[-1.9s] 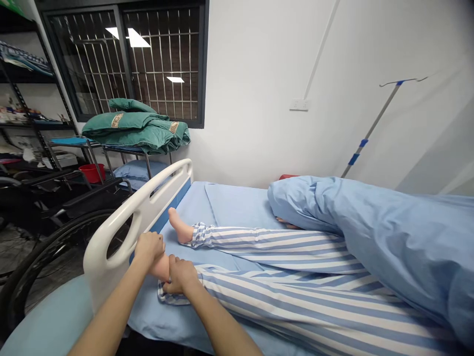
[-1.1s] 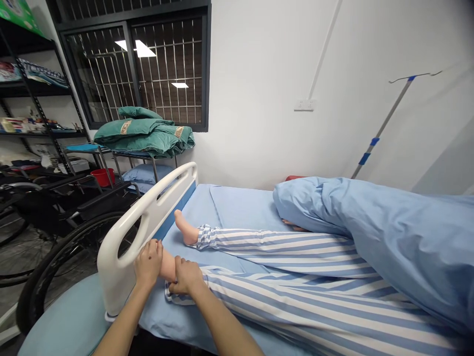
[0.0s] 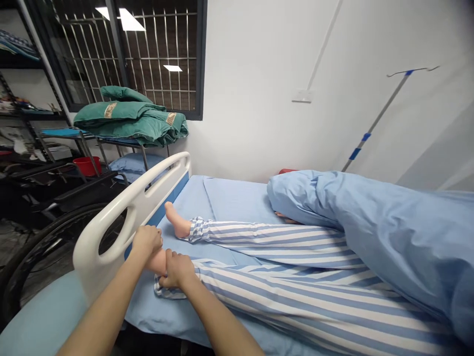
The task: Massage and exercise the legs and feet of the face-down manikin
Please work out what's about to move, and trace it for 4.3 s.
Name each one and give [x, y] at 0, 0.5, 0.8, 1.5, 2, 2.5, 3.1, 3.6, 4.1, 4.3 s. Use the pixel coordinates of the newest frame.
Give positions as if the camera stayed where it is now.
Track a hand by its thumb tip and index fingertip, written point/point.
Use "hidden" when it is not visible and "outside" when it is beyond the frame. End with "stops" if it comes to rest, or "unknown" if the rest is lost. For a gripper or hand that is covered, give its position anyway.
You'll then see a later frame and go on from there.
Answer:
left hand: [159, 236]/[157, 236] [146, 232]/[145, 237] [144, 237]/[144, 240] [155, 240]/[148, 249] [158, 235]/[156, 236] [146, 236]/[147, 240] [145, 241]/[140, 243] [150, 236]/[148, 241] [162, 236]/[159, 239] [159, 232]/[156, 234]

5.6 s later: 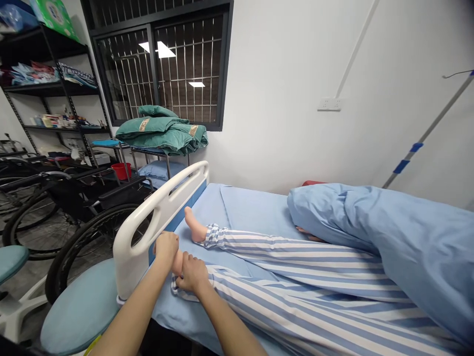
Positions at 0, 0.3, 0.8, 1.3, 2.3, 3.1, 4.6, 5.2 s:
left hand: [173, 238]/[173, 241] [176, 237]/[174, 241] [183, 237]/[178, 241] [175, 236]/[174, 237] [176, 237]/[171, 240] [178, 235]/[175, 237] [177, 235]/[174, 236] [168, 237]/[165, 238]

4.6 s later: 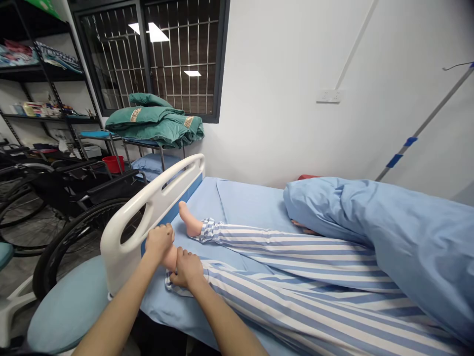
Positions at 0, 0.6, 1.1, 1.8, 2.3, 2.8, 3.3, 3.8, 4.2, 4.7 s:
left hand: [170, 230]/[167, 231] [159, 233]/[156, 234] [161, 234]/[157, 238] [172, 236]/[169, 239] [170, 242]/[168, 240] [169, 241]/[165, 239] [167, 239]/[154, 230] unknown

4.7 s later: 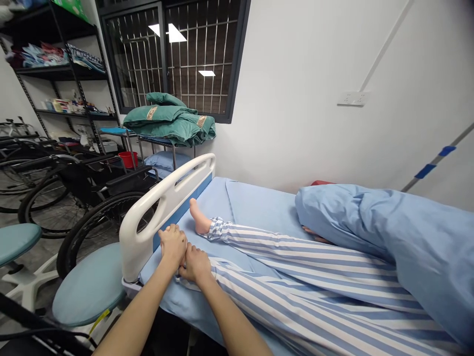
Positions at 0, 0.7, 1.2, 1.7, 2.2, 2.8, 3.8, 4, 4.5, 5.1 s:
left hand: [182, 236]/[182, 238] [182, 235]/[176, 232] [176, 230]/[168, 227] [181, 229]/[176, 233] [184, 235]/[182, 238] [182, 234]/[178, 234] [184, 228]/[176, 232] [183, 230]/[179, 235] [186, 237]/[182, 237] [180, 234]/[174, 231]

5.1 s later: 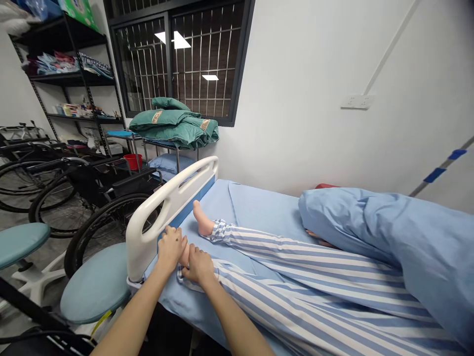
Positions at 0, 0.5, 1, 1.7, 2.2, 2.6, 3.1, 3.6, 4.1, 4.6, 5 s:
left hand: [184, 234]/[178, 231] [178, 229]/[170, 231] [183, 231]/[182, 235] [189, 235]/[187, 238] [187, 236]/[183, 237] [187, 236]/[183, 236] [189, 240]/[191, 242] [192, 231]/[189, 231] [186, 226]/[185, 228] [181, 225]/[181, 228] [178, 237]/[182, 237]

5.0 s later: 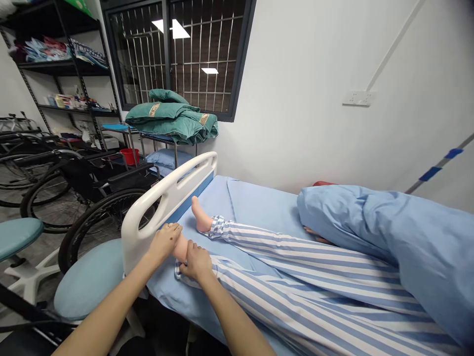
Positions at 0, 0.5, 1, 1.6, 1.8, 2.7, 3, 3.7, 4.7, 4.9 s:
left hand: [175, 234]/[180, 234] [184, 229]/[180, 231] [182, 223]/[180, 226] [177, 232]/[181, 227] [178, 232]/[180, 229] [180, 223]/[175, 230] [177, 223]/[174, 233] [180, 224]/[178, 227] stops

